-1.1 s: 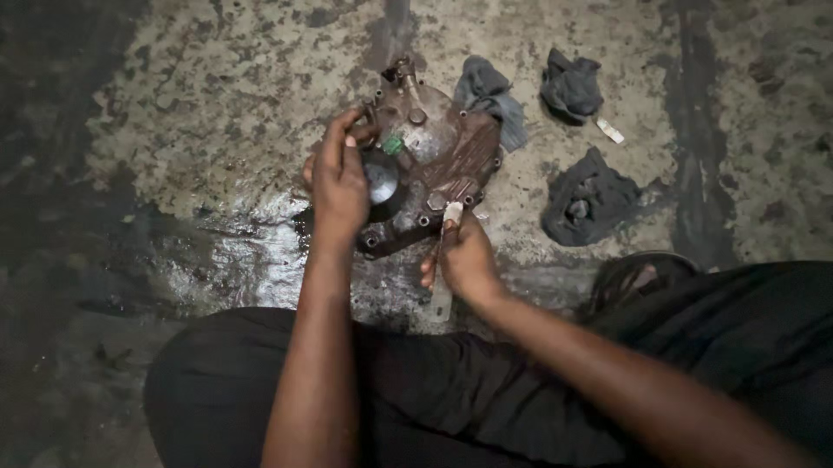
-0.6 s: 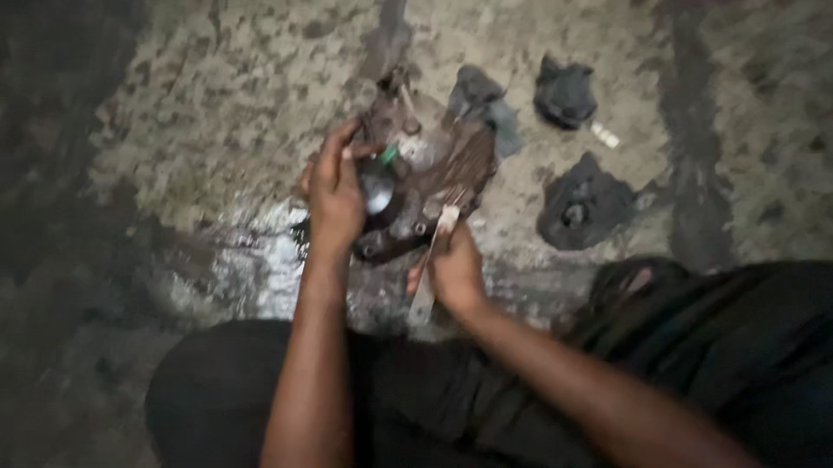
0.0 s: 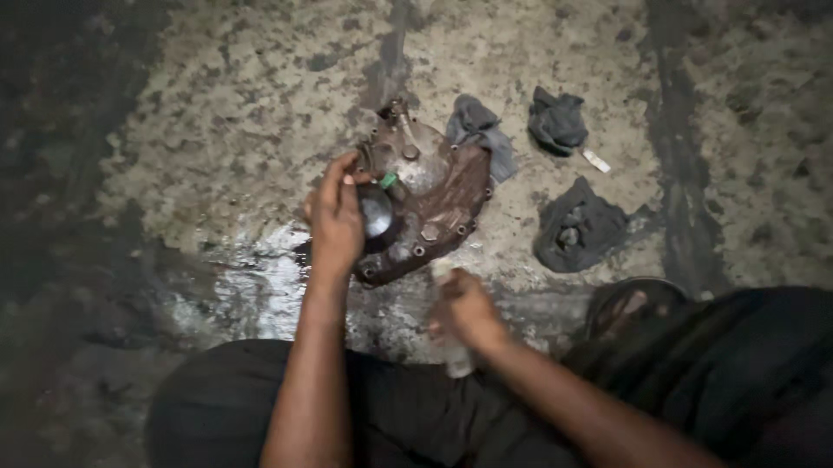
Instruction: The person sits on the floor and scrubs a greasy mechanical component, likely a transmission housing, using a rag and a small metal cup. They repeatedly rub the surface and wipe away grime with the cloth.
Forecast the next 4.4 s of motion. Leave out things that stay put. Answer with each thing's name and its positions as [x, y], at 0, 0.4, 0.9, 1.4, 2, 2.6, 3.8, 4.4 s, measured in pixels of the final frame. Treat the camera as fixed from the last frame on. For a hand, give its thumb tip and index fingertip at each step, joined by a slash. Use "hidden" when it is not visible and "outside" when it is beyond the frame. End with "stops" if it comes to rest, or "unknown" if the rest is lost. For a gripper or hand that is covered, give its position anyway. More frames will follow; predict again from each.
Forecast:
flat metal scraper: [450, 319] [475, 232] hidden hidden [461, 230] [471, 253] [446, 257] [488, 242]
greasy metal transmission housing: [414, 198] [421, 196] [414, 194] [424, 201] [421, 207] [424, 211] [427, 208] [419, 204]
left hand: [351, 170]/[355, 148] [355, 176]/[364, 153] [350, 175]/[357, 152] [360, 175]/[364, 149] [358, 181]/[363, 151] [362, 185]/[325, 142] [367, 180]/[344, 144] [207, 156]/[151, 145]
right hand: [433, 296]/[435, 273] [480, 244]/[481, 234] [454, 233]/[464, 234] [449, 238]/[468, 243] [458, 225]/[477, 226] [464, 256]/[470, 246] [472, 288]/[471, 264] [487, 244]/[494, 244]

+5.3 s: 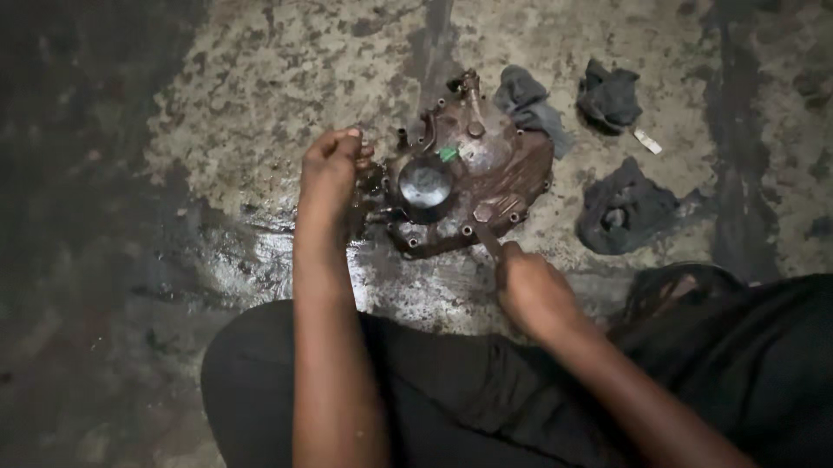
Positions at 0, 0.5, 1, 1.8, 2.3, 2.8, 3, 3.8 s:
flat metal scraper: [492, 246] [478, 232] [491, 234] [501, 227] [485, 225] [479, 230] [459, 271] [484, 247]
left hand: [354, 129]/[361, 132] [452, 181]/[409, 131] [451, 189]/[404, 134] [452, 181]/[406, 130] [451, 182]/[410, 130] [453, 229]/[409, 128] [455, 222]/[415, 121] [449, 227]/[430, 144]
right hand: [505, 272]/[508, 260] [505, 252]/[503, 239] [512, 251]/[507, 241] [512, 255]/[521, 248] [508, 253]/[510, 238] [505, 259]/[501, 236] [483, 294]/[474, 270] [493, 276]/[499, 254]

